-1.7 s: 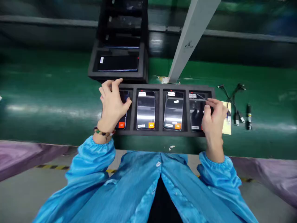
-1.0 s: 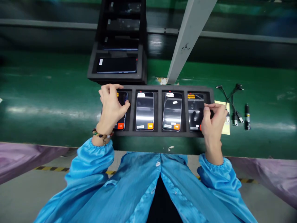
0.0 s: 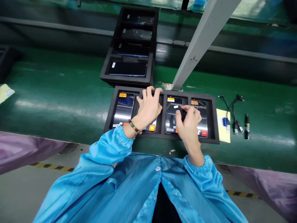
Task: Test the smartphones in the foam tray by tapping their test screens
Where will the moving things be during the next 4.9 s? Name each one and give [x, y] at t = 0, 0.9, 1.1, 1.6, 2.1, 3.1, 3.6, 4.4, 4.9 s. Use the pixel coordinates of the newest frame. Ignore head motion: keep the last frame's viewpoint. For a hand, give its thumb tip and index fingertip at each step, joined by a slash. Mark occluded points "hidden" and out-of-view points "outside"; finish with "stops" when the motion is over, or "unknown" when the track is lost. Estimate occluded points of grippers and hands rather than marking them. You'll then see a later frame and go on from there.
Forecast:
left hand: [156, 105]/[161, 93] [117, 111]/[117, 108] [117, 111]/[116, 109] [117, 112]/[122, 109] [127, 115]/[130, 109] [161, 117]/[167, 108] [113, 115]/[118, 110] [111, 119]/[116, 111] [110, 115]/[114, 108]
right hand: [179, 113]/[181, 109] [214, 130]/[206, 125] [211, 131]/[204, 126] [210, 127]/[204, 120] [210, 129]/[204, 123] [207, 130]/[201, 124] [173, 129]/[166, 124] [161, 129]/[153, 124] [202, 123]/[198, 117]

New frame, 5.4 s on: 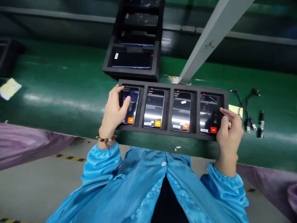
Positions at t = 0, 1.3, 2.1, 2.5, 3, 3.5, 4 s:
left hand: [130, 98]/[125, 87] [126, 95]/[126, 89] [126, 96]/[126, 89] [126, 96]/[128, 90] [133, 102]/[136, 97] [142, 117]/[147, 110] [124, 117]/[129, 111]
right hand: [226, 119]/[224, 109] [227, 117]/[223, 110] [227, 117]/[224, 110] [224, 121]/[215, 114] [224, 122]/[218, 114] [224, 123]/[217, 114] [202, 123]/[195, 115]

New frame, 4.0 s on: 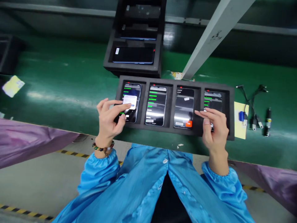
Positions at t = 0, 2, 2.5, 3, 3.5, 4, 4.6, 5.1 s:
left hand: [126, 114]/[130, 108] [119, 102]/[120, 99] unknown
right hand: [205, 121]/[198, 112] [203, 118]/[199, 111] [203, 117]/[199, 110] [203, 117]/[199, 110] [203, 117]/[199, 110] [206, 118]/[199, 111] [199, 121]/[190, 113] [199, 120]/[191, 112]

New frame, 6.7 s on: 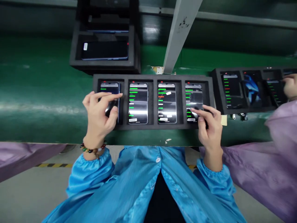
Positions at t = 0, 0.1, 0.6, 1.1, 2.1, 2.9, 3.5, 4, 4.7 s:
left hand: [118, 107]/[122, 96] [110, 108]/[113, 98] [89, 115]/[98, 108] [89, 124]/[100, 115] [92, 98]/[98, 91] [92, 108]/[101, 103] [95, 112]/[100, 112] [98, 107]/[105, 103] [130, 116]/[134, 105]
right hand: [199, 118]/[192, 111] [190, 119]/[182, 112] [152, 120]/[141, 115] [175, 112]/[167, 105] [207, 107]/[204, 99] [206, 108]/[203, 100] [206, 111]/[199, 107] [206, 108]/[198, 103] [205, 108]/[198, 101]

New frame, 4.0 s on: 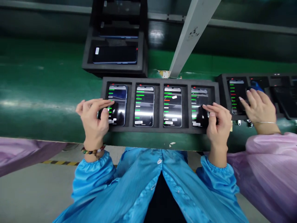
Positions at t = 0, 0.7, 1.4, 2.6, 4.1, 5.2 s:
left hand: [107, 108]/[113, 104] [137, 118]/[141, 107] [137, 119]/[139, 109] [129, 114]/[134, 108] [168, 115]/[173, 108] [158, 114]/[166, 108]

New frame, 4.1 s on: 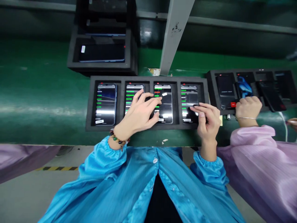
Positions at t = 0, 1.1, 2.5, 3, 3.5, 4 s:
left hand: [157, 112]/[162, 105] [147, 112]/[155, 106] [93, 109]/[99, 104] [93, 110]/[99, 105] [87, 111]/[91, 101] [99, 115]/[90, 94]
right hand: [201, 113]/[192, 108] [202, 113]/[192, 108] [161, 116]/[155, 107] [140, 117]/[132, 110] [139, 123]/[130, 120] [140, 123]/[129, 117]

